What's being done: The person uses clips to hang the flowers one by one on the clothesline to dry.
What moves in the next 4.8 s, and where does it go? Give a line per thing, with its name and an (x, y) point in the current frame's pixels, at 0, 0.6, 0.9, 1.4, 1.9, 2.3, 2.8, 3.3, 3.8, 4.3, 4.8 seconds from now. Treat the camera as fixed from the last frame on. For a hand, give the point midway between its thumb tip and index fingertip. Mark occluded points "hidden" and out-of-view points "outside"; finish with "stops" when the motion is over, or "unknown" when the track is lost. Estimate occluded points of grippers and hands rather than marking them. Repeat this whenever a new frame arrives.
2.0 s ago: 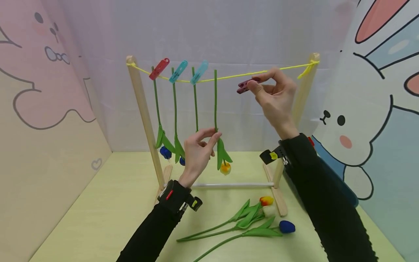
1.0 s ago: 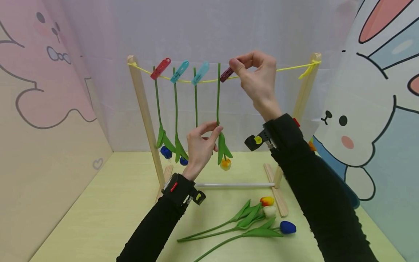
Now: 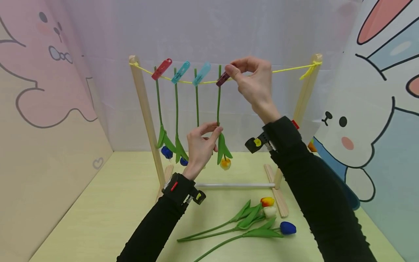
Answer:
yellow clip: hidden hidden hidden (314, 184) (314, 184) (314, 184) (314, 184) (315, 186) (316, 188) (313, 177) (302, 165)
left hand: (219, 128) (216, 139) (223, 174) (218, 213) stops
right hand: (226, 67) (253, 84) (290, 113) (315, 151) unknown

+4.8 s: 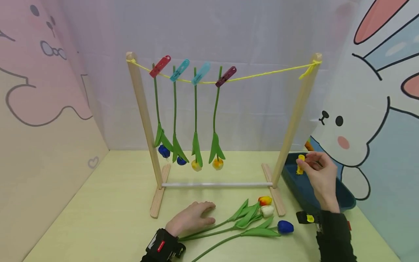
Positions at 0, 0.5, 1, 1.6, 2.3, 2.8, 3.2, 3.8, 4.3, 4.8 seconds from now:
red-and-yellow tulip: (228, 221) (228, 221) (228, 220) (228, 212) (228, 194) (230, 190) (229, 186) (227, 180) (226, 180) (221, 179)
yellow clip: (301, 164) (290, 169) (291, 173) (293, 172) (296, 172) (298, 171) stops
left hand: (215, 215) (213, 228) (210, 230) (211, 221) (211, 201) (213, 197) (210, 194) (204, 187) (202, 183) (199, 178)
right hand: (300, 159) (287, 165) (288, 164) (290, 161) (294, 162) (297, 161) stops

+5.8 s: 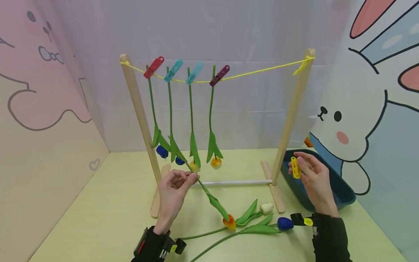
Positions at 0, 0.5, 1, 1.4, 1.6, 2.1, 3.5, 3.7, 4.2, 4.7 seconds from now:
red-and-yellow tulip: (205, 189) (202, 185) (210, 182) (216, 170) (221, 162) (229, 147) (237, 128) stops
yellow clip: (295, 167) (293, 167) (292, 164) (290, 155) (287, 142) (280, 112) (253, 67) (250, 69) (246, 72) (249, 73)
left hand: (191, 179) (190, 173) (198, 170) (208, 160) (216, 152) (225, 137) (237, 112) (237, 111) (237, 112) (234, 117)
right hand: (295, 157) (293, 157) (292, 157) (292, 149) (291, 137) (287, 109) (260, 58) (258, 59) (252, 61) (255, 63)

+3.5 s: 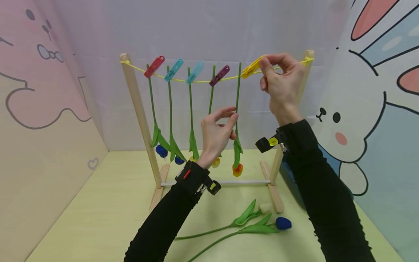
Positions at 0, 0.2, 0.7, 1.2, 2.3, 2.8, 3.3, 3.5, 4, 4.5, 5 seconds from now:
yellow clip: (298, 167) (298, 167) (298, 167) (298, 167) (298, 167) (295, 168) (298, 176) (299, 179) (301, 187) (295, 163) (280, 171)
left hand: (237, 112) (237, 111) (237, 112) (234, 118) (213, 215) stops
right hand: (261, 59) (258, 59) (253, 61) (255, 64) (307, 163) (294, 170) (292, 175) (293, 177) (298, 182) (290, 156) (278, 167)

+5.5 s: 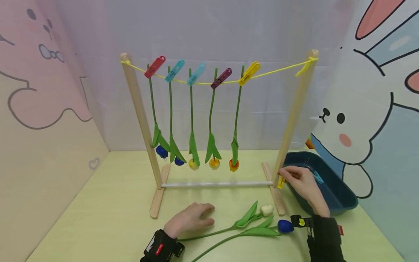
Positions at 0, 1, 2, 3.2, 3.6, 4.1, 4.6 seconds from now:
white tulip: (230, 229) (231, 228) (229, 221) (225, 184) (218, 169) (211, 169) (209, 171)
left hand: (214, 217) (213, 234) (210, 223) (203, 185) (192, 175) (181, 170) (179, 169)

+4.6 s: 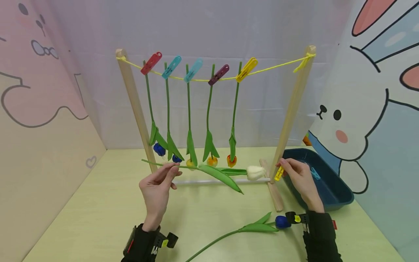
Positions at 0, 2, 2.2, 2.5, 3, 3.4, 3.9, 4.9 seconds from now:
white tulip: (207, 169) hidden (246, 136) (252, 128) (257, 122) (257, 120) stops
yellow clip: (280, 172) (290, 87) (288, 78) (285, 70) (281, 61) (275, 61) (269, 67) (270, 65)
right hand: (278, 165) (299, 81) (297, 72) (294, 61) (292, 48) (284, 48) (274, 54) (327, 91)

